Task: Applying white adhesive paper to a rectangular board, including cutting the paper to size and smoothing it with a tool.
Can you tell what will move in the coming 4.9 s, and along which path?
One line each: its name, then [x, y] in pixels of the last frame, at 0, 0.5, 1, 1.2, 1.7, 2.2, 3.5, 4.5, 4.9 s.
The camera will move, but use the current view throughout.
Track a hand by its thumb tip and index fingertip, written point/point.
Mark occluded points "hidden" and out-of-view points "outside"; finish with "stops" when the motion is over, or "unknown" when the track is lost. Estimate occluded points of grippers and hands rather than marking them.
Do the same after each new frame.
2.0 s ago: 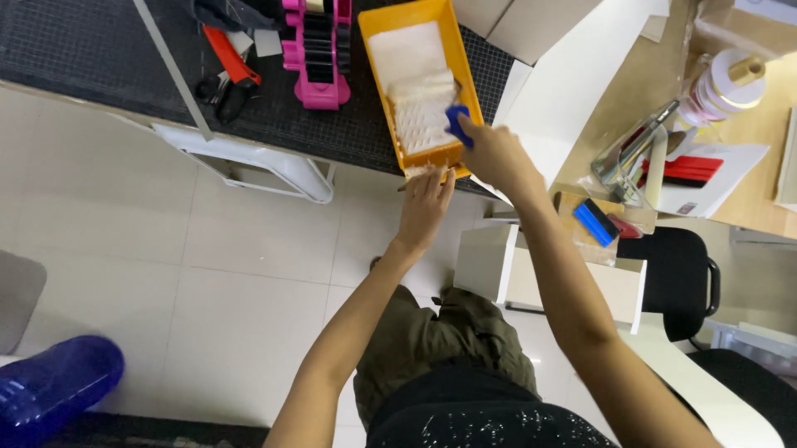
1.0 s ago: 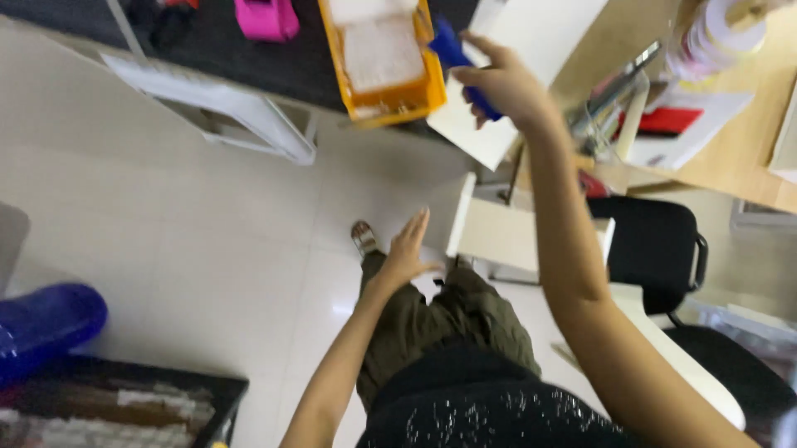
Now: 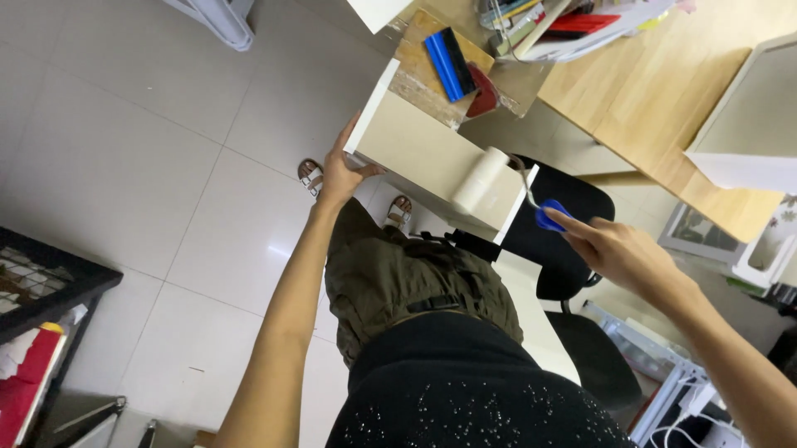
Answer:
paint roller with blue handle: [545, 212] [487, 173] [427, 134] [442, 143] [573, 228] [577, 236] [585, 232] [574, 205] [572, 222]
right hand: [569, 241]/[550, 206] [513, 196]/[485, 171] [452, 161]/[427, 132] [470, 169]/[445, 145] [597, 254]/[576, 218] [602, 266]/[583, 229] [605, 257]/[586, 226] [596, 226]/[575, 207] [568, 265]/[583, 228]

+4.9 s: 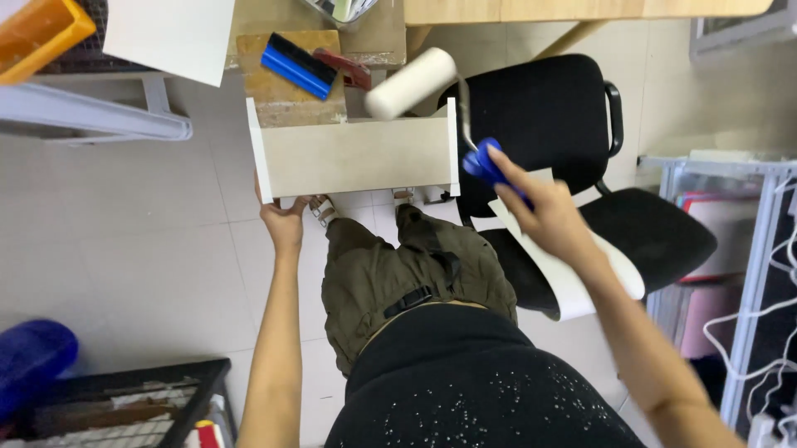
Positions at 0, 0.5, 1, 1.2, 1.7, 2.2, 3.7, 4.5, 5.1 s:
paint roller with blue handle: [479, 157] [444, 197] [441, 237] [438, 231] [415, 233] [382, 216] [287, 183] [35, 70] outside
left hand: [315, 193]/[260, 167] [309, 190]/[267, 164] [305, 191]/[263, 163] [305, 193]/[257, 164] [303, 193]/[255, 167] [305, 191]/[247, 164] [318, 190]/[273, 169] [310, 194]/[261, 160] [283, 208]/[249, 159]
right hand: [500, 199]/[492, 157] [443, 232]/[448, 199] [438, 272]/[445, 238] [438, 265]/[444, 231] [422, 265]/[426, 232] [392, 250]/[395, 215] [340, 177]/[309, 164] [115, 106]/[71, 61] [494, 154]/[489, 155]

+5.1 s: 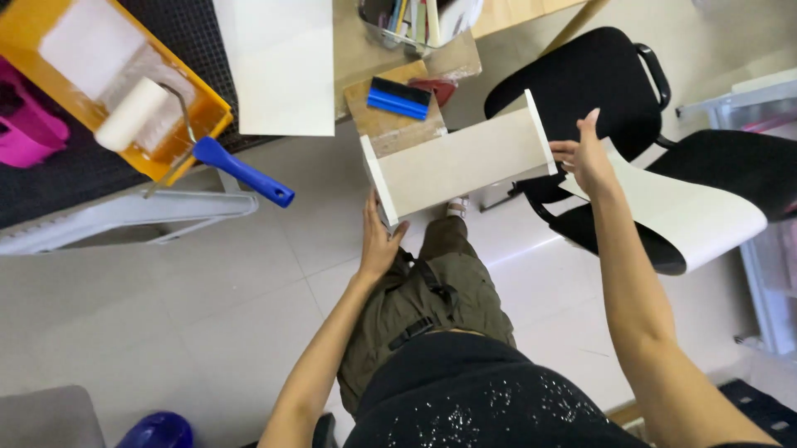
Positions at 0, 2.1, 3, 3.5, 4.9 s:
white paper sheet: [279, 65] hidden [422, 163] [408, 165] [435, 156]
left hand: [409, 222]/[372, 186] [617, 276]/[595, 166] [361, 228]/[367, 235] [349, 237]/[335, 253] [371, 229]/[365, 230]

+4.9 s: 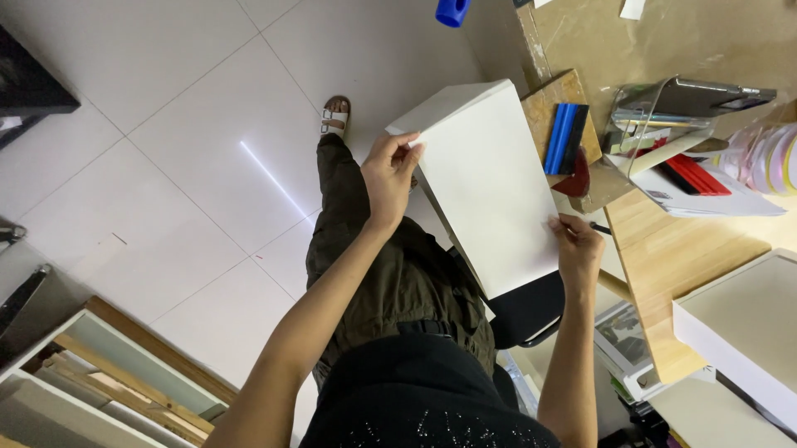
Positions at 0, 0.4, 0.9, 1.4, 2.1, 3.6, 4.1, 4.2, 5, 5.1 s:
white paper sheet: [492, 187] [501, 205] [499, 202] [501, 199] [500, 199] [524, 210] [525, 201] [528, 196] [517, 215] [518, 218]
left hand: [422, 142]/[418, 133] [435, 164]/[431, 153] [436, 164]/[432, 152] [436, 165]/[433, 151] [436, 166]/[431, 152] [493, 127]/[473, 102] [430, 172]/[437, 127] [452, 155]/[464, 97] [351, 176]/[395, 141] [357, 95]/[385, 37]
right hand: [552, 219]/[555, 217] [556, 212]/[558, 214] [514, 128]/[523, 133] [512, 124]/[521, 131] [512, 124]/[522, 129] [504, 140]/[506, 136] [513, 131]/[512, 131] [514, 131]/[511, 131] [497, 147]/[505, 141] [498, 150]/[505, 142]

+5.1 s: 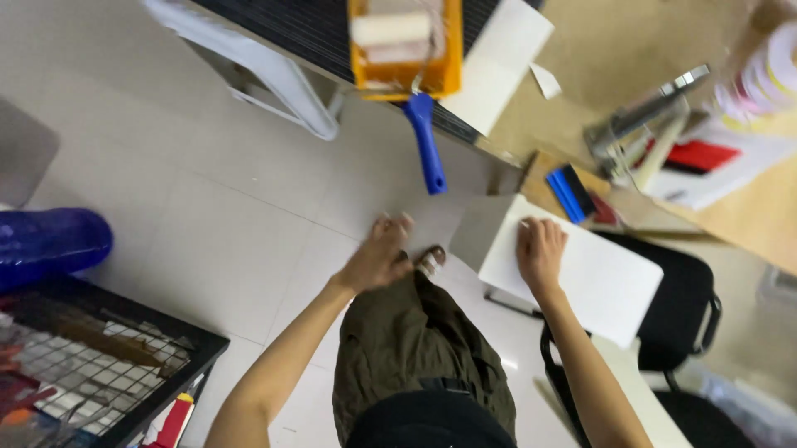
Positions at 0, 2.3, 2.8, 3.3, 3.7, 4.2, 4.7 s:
blue and black squeegee: [570, 193] [570, 193] [555, 201] [491, 267] [487, 274] [516, 213] [507, 225]
right hand: [523, 230]/[524, 223] [543, 204]/[557, 197] [550, 204]/[556, 203] [508, 257]/[498, 246] [491, 267]/[486, 261] [520, 211]/[514, 202] [497, 229]/[506, 240]

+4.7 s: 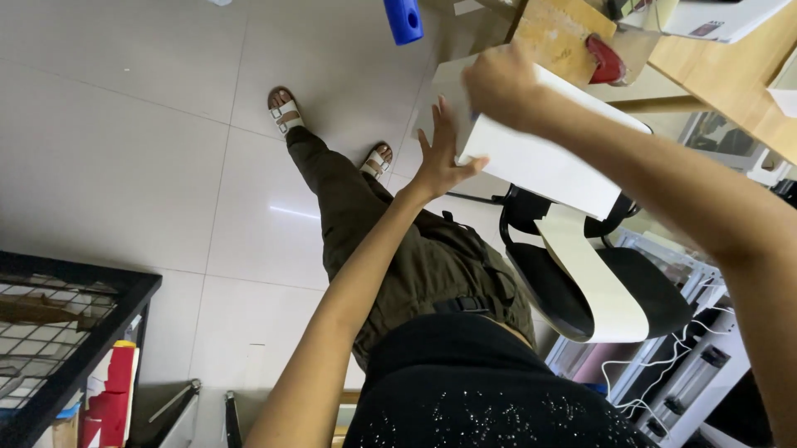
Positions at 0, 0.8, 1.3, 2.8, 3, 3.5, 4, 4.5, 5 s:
rectangular board box with white ends: [538, 139] [539, 136] [538, 140] [549, 143] [554, 147] [546, 146] [544, 146] [545, 144] [546, 139]
blue and black squeegee: [495, 73] [476, 103] [505, 63] [561, 144] [504, 138] [500, 175] [505, 89] [498, 148] [492, 119]
left hand: [489, 160]/[441, 98] [487, 166]/[441, 101] [490, 162]/[450, 97] [545, 60]/[505, 62] [569, 63]/[507, 51] [551, 91]/[499, 49] [521, 47]/[529, 88] [522, 51]/[525, 87] [494, 29]/[513, 59]
right hand: [479, 82]/[491, 98] [476, 118]/[471, 96] [501, 65]/[512, 48] [554, 155]/[568, 144] [515, 152]/[543, 146] [502, 175]/[515, 178] [506, 96]/[510, 89] [492, 140]/[503, 138] [491, 112]/[495, 109]

